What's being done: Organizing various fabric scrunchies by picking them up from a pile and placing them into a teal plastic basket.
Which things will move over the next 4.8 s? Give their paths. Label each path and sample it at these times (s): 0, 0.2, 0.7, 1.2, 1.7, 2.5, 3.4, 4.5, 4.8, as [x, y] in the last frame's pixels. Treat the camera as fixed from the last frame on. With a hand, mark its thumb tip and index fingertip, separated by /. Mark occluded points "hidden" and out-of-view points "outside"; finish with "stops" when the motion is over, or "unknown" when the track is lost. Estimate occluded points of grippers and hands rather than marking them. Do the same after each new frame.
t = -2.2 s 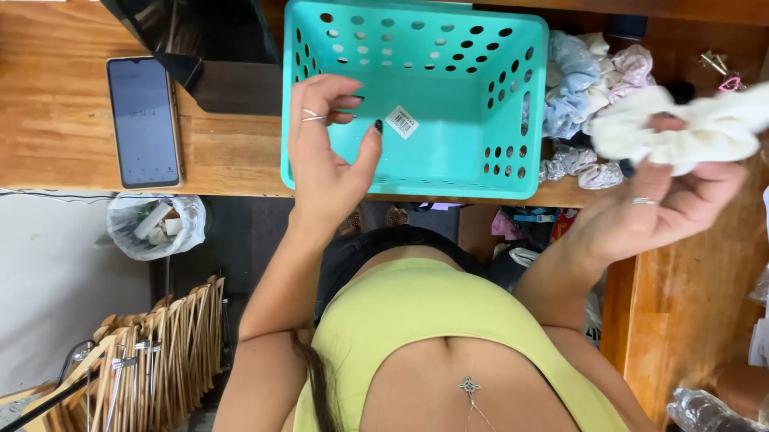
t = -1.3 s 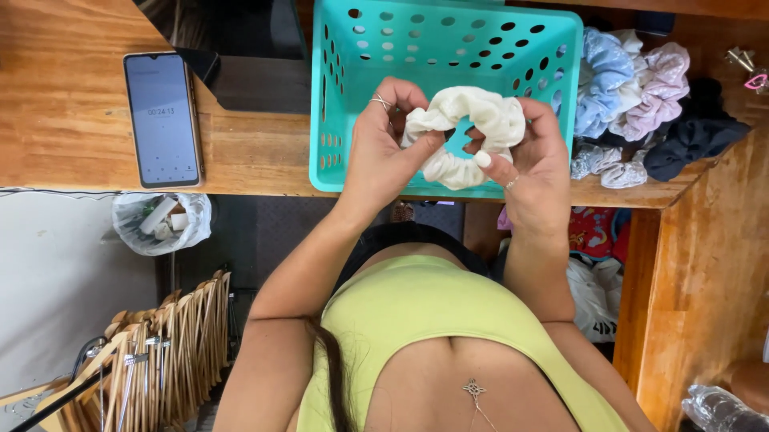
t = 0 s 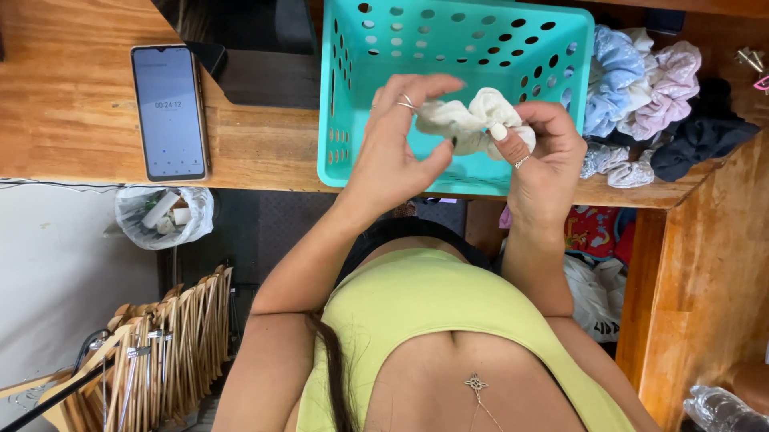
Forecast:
cream scrunchie: [476, 124] [480, 124] [462, 136] [457, 141] [405, 111] [401, 104] [379, 81] stops
light blue scrunchie: [614, 79] [614, 79] [614, 79] [614, 79] [614, 79] [614, 79] [529, 112] [501, 133] [488, 137]
left hand: [443, 144]/[461, 90] [475, 132]/[467, 106] [452, 118]/[470, 110] [452, 122]/[462, 103] [381, 77]/[414, 87] [379, 79]/[394, 74] [510, 169]/[496, 69] [439, 112]/[473, 127] [438, 112]/[478, 130]
right hand: [499, 129]/[513, 115] [497, 130]/[510, 117] [496, 126]/[485, 117] [508, 118]/[499, 109] [646, 81]/[661, 80] [612, 99]/[609, 89] [577, 101]/[592, 100] [586, 89]/[611, 64] [660, 99]/[699, 70]

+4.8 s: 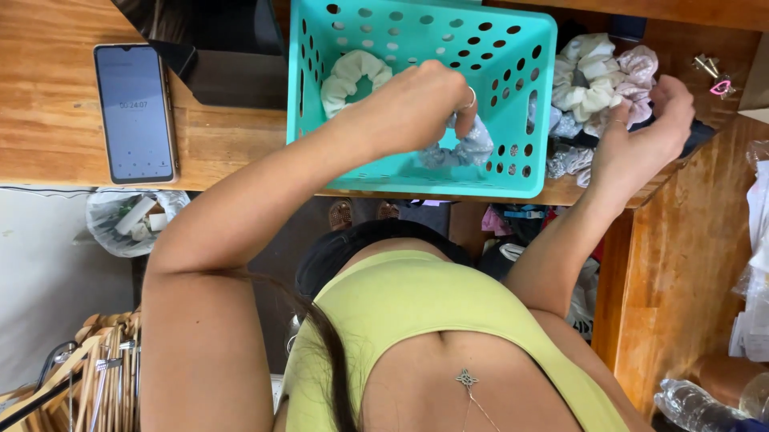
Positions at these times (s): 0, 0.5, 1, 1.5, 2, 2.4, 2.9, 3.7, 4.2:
light blue scrunchie: [459, 142] [439, 108] [422, 106] stops
pink patterned scrunchie: [636, 82] [667, 82] [685, 99] [467, 157] [430, 141] [381, 148] [379, 145] [373, 141] [333, 130]
off-white scrunchie: [589, 84] [589, 84] [589, 84] [589, 84] [589, 84] [589, 84] [589, 84] [606, 83] [459, 129]
left hand: [416, 117]/[455, 135] [430, 71]/[429, 71] [465, 150]/[483, 69] [477, 127]/[480, 115] [397, 116]/[386, 70] [383, 126]/[387, 112] [371, 121]/[377, 116] [318, 122]/[340, 138] [449, 123]/[449, 95]
right hand: [627, 106]/[662, 78] [663, 110]/[675, 95] [683, 108]/[688, 114] [485, 150]/[531, 113] [474, 124]/[505, 100] [511, 116]/[518, 99] [585, 118]/[585, 85] [614, 103]/[638, 101] [519, 126]/[506, 104]

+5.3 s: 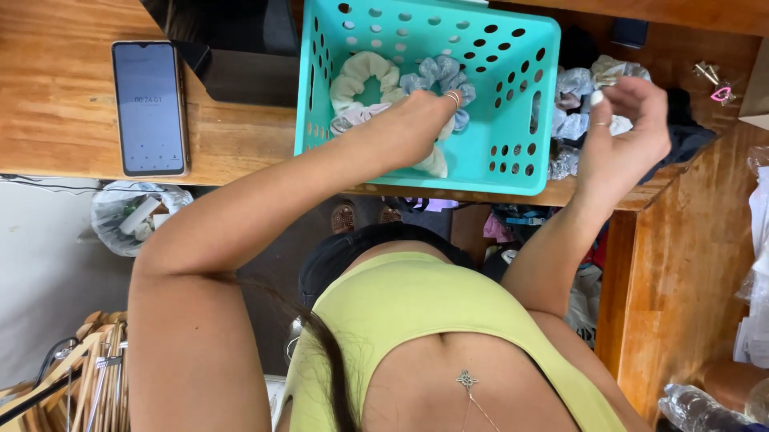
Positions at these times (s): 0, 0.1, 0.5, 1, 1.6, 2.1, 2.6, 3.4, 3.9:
beige patterned scrunchie: [620, 79] [620, 79] [650, 91] hidden [453, 151] [488, 161] [468, 161] stops
light blue patterned scrunchie: [573, 103] [573, 103] [573, 103] [573, 103] [573, 103] [573, 103] [573, 103] [585, 109] [492, 127]
left hand: [402, 127]/[450, 113] [409, 122]/[441, 107] [403, 129]/[413, 143] [488, 111]/[488, 83] [451, 111]/[456, 85] [431, 129]/[440, 81] [407, 129]/[415, 106] [434, 153]/[441, 89] [492, 152]/[489, 73]
right hand: [603, 103]/[619, 82] [615, 106]/[646, 83] [662, 105]/[664, 98] [577, 91]/[582, 84] [537, 114]/[576, 77] [502, 131]/[491, 121] [615, 79]/[594, 58] [596, 120]/[601, 105] [529, 124]/[529, 84]

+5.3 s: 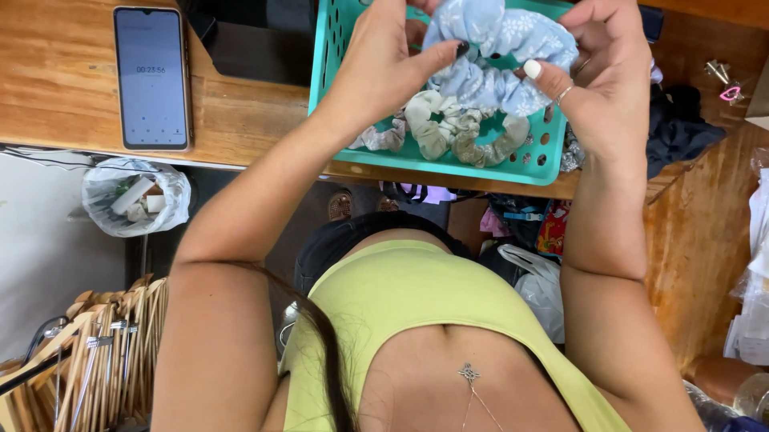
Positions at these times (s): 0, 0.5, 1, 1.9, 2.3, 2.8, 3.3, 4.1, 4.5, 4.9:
light blue patterned scrunchie: [499, 55] [452, 58] [456, 59] stops
pink floral scrunchie: hidden hidden hidden [613, 71] [571, 96] [511, 97] [519, 64] [416, 117] [410, 117] [367, 102]
left hand: [456, 44]/[441, 14] [398, 30]/[409, 49] [405, 60]/[412, 51] [453, 136]/[462, 58] [504, 153]/[499, 11] [488, 97]/[480, 54] [454, 66]/outside [371, 104]/[385, 85] [372, 104]/[384, 81] [389, 89]/[426, 66]
right hand: [532, 59]/[569, 29] [477, 70]/[465, 19] [506, 53]/[492, 30] [631, 98]/[637, 82] [611, 96]/[637, 73] [527, 113]/[556, 50] [582, 67]/[627, 21] [420, 136]/[436, 122] [479, 101]/[470, 80] [593, 59]/[629, 30]

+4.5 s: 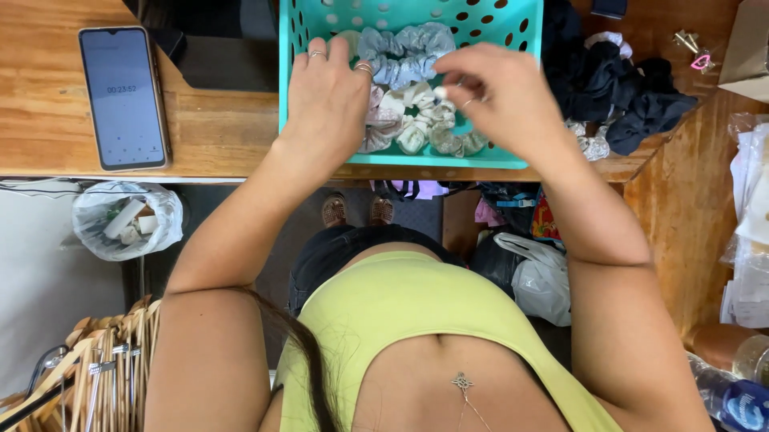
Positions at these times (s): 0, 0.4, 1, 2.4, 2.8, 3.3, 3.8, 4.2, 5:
pink floral scrunchie: [381, 113] [324, 102] stops
black scrunchie: hidden [563, 66] [593, 53] [473, 58] [468, 58] [470, 32] stops
black scrunchie: [608, 79] [608, 79] [608, 79] [608, 79] [608, 79] [610, 73] [612, 69] [613, 67] [478, 90]
left hand: [345, 103]/[354, 79] [357, 87]/[390, 60] [434, 68]/[429, 33] [448, 97]/[462, 34] [434, 135]/[439, 98] [432, 121]/[424, 89] [423, 91]/[409, 93] [422, 85]/[408, 90] [451, 128]/[452, 86]
right hand: [446, 90]/[436, 70] [560, 39]/[593, 8] [652, 37]/[659, 21] [512, 23]/[502, 6] [503, 37]/[489, 30] [559, 16]/[554, 15] [570, 87]/[588, 52] [631, 72]/[628, 58] [523, 83]/[516, 39]

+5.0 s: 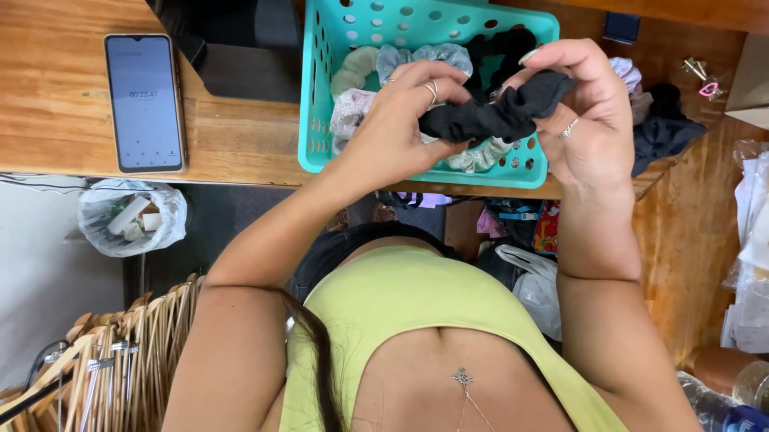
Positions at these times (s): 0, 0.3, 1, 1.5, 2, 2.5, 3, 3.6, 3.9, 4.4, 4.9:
black scrunchie: [497, 110] [463, 101] [483, 95] [477, 130] [470, 137] stops
black scrunchie: [587, 103] [587, 103] [587, 103] [587, 103] [587, 103] [587, 103] [630, 73] [488, 104] [444, 80] [395, 54] [399, 54]
left hand: [465, 143]/[468, 103] [447, 103]/[446, 92] [436, 110]/[433, 122] [451, 151]/[454, 100] [436, 148]/[432, 106] [423, 129]/[415, 96] [445, 150]/[456, 85] [443, 102]/[427, 87] [406, 70]/[428, 37] [349, 43]/[380, 33] [350, 59]/[369, 55]
right hand: [540, 104]/[534, 61] [493, 128]/[500, 72] [537, 73]/[550, 48] [497, 109]/[496, 106] [494, 123]/[490, 102] [556, 131]/[571, 120] [667, 81]/[670, 79] [552, 87]/[563, 63] [501, 80]/[503, 32] [578, 75]/[598, 46] [605, 88]/[621, 74]

